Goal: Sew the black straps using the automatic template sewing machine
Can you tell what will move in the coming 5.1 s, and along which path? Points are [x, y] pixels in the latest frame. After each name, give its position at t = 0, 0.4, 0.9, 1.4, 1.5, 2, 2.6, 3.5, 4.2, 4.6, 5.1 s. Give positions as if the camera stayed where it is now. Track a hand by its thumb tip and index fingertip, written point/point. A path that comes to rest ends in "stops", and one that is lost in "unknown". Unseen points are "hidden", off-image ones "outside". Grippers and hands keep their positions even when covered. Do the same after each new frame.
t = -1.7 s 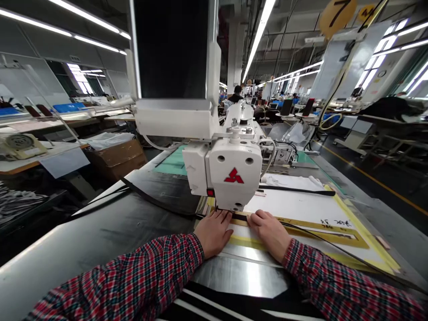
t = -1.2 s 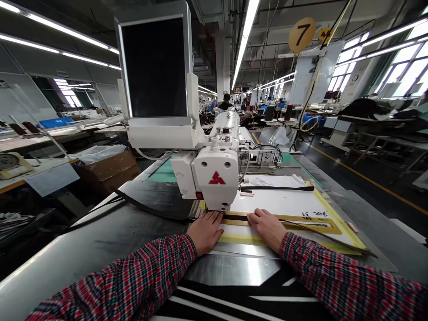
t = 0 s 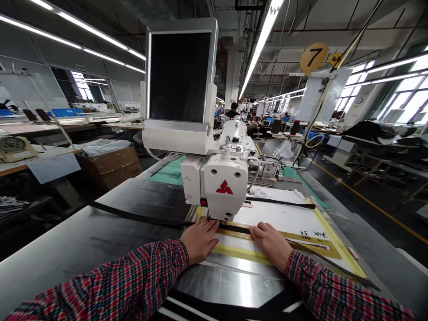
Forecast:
black strap with white stripe: [284, 238] [270, 237] [256, 234] [250, 225] [252, 227] [254, 229] [248, 227] [247, 230] [232, 227] [222, 225] [212, 224]
left hand: [218, 241]/[220, 225] [206, 239]/[209, 224] [195, 236]/[202, 220] [227, 251]/[237, 231] [245, 248]/[247, 227] [254, 251]/[250, 227] unknown
right hand: [254, 240]/[253, 237] [241, 236]/[242, 236] [231, 233]/[230, 232] [266, 224]/[260, 225] [266, 229]/[260, 229] [265, 237]/[262, 234] [271, 240]/[273, 241] [271, 242]/[272, 243] [253, 239]/[255, 240] [242, 236]/[245, 240] [232, 232]/[232, 233]

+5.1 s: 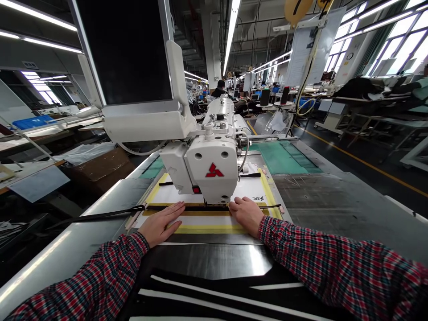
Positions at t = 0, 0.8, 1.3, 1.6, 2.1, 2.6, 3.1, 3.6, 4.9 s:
black strap with white stripe: [211, 209] [210, 205] [211, 206] [212, 206] [209, 206] [205, 208] [194, 208] [181, 208] [184, 212]
left hand: [180, 223]/[188, 207] [245, 222]/[244, 208] [258, 222]/[259, 206] [259, 223]/[258, 207] [229, 230]/[234, 215] [219, 226]/[219, 208] [204, 226]/[207, 208] [189, 224]/[195, 207] [138, 214]/[149, 206]
right hand: [232, 212]/[232, 213] [266, 211]/[259, 206] [267, 214]/[262, 209] [270, 214]/[263, 208] [269, 213]/[262, 209] [268, 213]/[261, 210] [255, 213]/[250, 211] [241, 213]/[238, 212] [216, 301]/[205, 270]

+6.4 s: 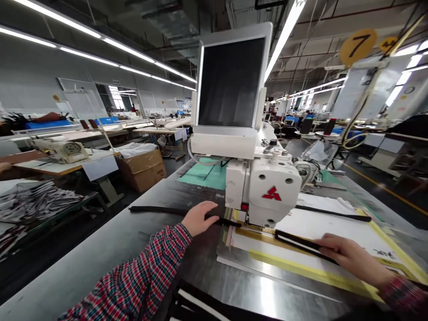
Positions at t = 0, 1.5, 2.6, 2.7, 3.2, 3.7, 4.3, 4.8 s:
black strap with white stripe: [179, 212] [193, 207] stops
black strap with white stripe: [338, 254] [331, 240] [350, 257] [346, 252] [342, 249] [326, 247] [305, 241] [297, 237]
left hand: [217, 215]/[219, 206] [242, 227]/[259, 226] [261, 245]/[263, 231] [261, 244]/[263, 230] [260, 244]/[264, 231] [249, 242]/[254, 227] [233, 237]/[240, 223] [242, 244]/[251, 231]
right hand: [317, 246]/[310, 249] [268, 232]/[262, 233] [291, 245]/[288, 244] [296, 246]/[294, 244] [304, 247]/[300, 244] [292, 245]/[291, 244] [273, 240]/[272, 238] [302, 234]/[292, 234]

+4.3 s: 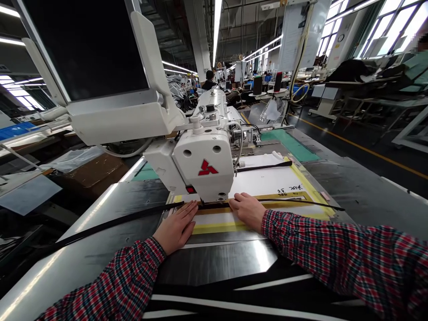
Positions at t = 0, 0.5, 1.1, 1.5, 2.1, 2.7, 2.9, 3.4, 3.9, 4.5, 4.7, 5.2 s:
black strap with white stripe: [259, 202] [252, 201] [252, 201] [252, 202] [251, 201] [244, 202] [238, 203] [226, 205] [213, 206] [208, 206] stops
left hand: [194, 223]/[200, 207] [201, 228]/[210, 212] [253, 220]/[253, 202] [265, 219]/[264, 201] [222, 228]/[219, 207] [214, 229]/[212, 205] [207, 229]/[206, 206] [191, 230]/[194, 207] [175, 227]/[182, 208] [249, 228]/[246, 203] [256, 221]/[251, 200] [275, 226]/[265, 198]
right hand: [233, 211]/[233, 209] [256, 196]/[250, 199] [262, 207]/[263, 208] [269, 205]/[267, 203] [270, 206]/[271, 206] [263, 208]/[265, 208] [257, 210]/[259, 210] [243, 210]/[246, 211] [230, 208]/[230, 208] [260, 195]/[253, 199] [261, 203]/[255, 201] [264, 208]/[260, 204]

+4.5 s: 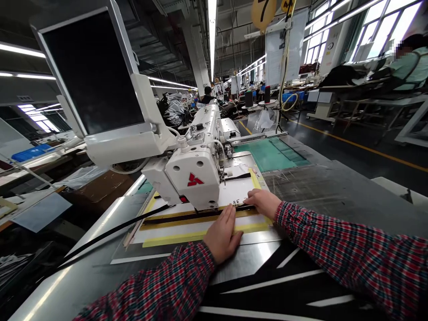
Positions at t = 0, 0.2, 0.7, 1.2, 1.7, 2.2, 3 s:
black strap with white stripe: [203, 214] [201, 213] [203, 212] [199, 214] [199, 216] [190, 217] [172, 220]
left hand: [240, 233]/[237, 210] [247, 226]/[242, 207] [264, 230]/[255, 205] [260, 234]/[254, 208] [214, 233]/[210, 211] [203, 235]/[201, 214] [179, 236]/[183, 216]
right hand: [251, 202]/[245, 206] [253, 209]/[248, 208] [256, 214]/[253, 211] [258, 215]/[254, 210] [259, 214]/[254, 210] [250, 215]/[245, 212] [229, 218]/[228, 217]

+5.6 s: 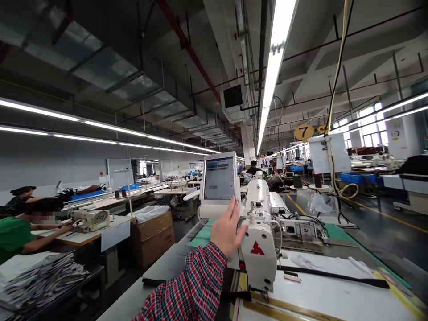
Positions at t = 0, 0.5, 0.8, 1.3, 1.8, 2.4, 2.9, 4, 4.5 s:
black strap with white stripe: [194, 289] [194, 289] [194, 289] [194, 289] [194, 289] [194, 289] [194, 289] [198, 271] [196, 273]

